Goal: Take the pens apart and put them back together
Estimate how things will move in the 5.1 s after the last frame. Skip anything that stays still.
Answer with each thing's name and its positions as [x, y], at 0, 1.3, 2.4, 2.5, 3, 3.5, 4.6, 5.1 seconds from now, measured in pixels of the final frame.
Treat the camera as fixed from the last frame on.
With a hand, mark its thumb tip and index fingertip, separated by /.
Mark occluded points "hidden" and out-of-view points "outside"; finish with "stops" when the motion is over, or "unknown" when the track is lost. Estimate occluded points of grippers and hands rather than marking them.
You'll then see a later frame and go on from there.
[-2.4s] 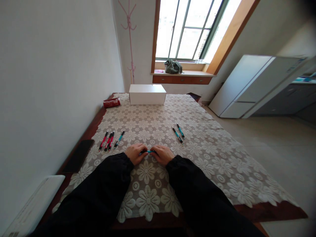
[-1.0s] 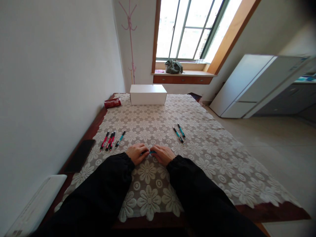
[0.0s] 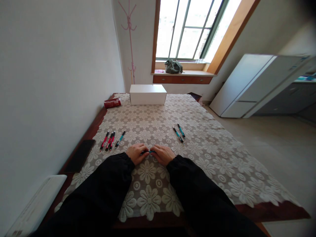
teal pen barrel: [152, 152] [151, 150] [151, 149] [151, 149] [155, 150] [156, 150] [158, 149] [159, 148]
black pen grip section: [145, 151] [147, 149] [148, 149] [147, 149] [147, 149] [143, 148] [143, 146] [141, 146]
left hand: [149, 154]/[148, 153] [148, 152]/[149, 151] [146, 151]/[150, 151] [147, 151]/[149, 150] [146, 151]/[148, 151] [143, 151]/[145, 151] [143, 149]/[145, 149] [144, 149]/[144, 148]
right hand: [151, 154]/[150, 152] [152, 154]/[150, 151] [153, 152]/[150, 151] [153, 152]/[151, 151] [153, 152]/[152, 152] [153, 152]/[153, 151] [155, 150]/[154, 150] [156, 149]/[155, 149]

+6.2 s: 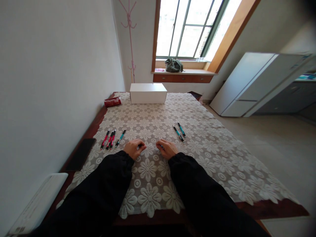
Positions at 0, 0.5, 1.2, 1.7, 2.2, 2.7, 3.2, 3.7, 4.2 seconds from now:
teal pen barrel: [161, 146] hidden hidden hidden hidden [165, 146] [167, 145] [167, 142] hidden
left hand: [146, 147]/[144, 148] [146, 149]/[144, 149] [141, 147]/[143, 147] [139, 146]/[142, 145] [138, 145]/[140, 146] [139, 145]/[141, 147] [139, 145]/[141, 146] [139, 146]/[142, 146] [142, 149]/[144, 147]
right hand: [157, 147]/[156, 147] [158, 147]/[157, 148] [158, 147]/[157, 148] [159, 147]/[158, 147] [160, 147]/[159, 147] [161, 146]/[161, 146] [162, 145]/[165, 145] [166, 144]/[165, 142] [160, 147]/[158, 144]

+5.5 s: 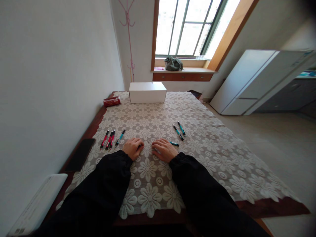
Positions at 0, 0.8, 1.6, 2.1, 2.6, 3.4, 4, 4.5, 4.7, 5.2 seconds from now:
right hand: [152, 153]/[151, 150] [158, 151]/[152, 150] [156, 151]/[149, 151] [151, 152]/[149, 152] stops

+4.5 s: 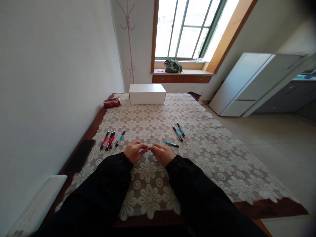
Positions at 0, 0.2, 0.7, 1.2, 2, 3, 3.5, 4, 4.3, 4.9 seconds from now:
black pen grip section: hidden hidden hidden hidden [138, 147] [144, 149] [146, 150] stops
left hand: [147, 151]/[147, 149] [147, 151]/[147, 149] [147, 151]/[147, 148] [148, 152]/[148, 149] [137, 149]/[141, 143] [146, 151]/[147, 150] [147, 153]/[150, 151] stops

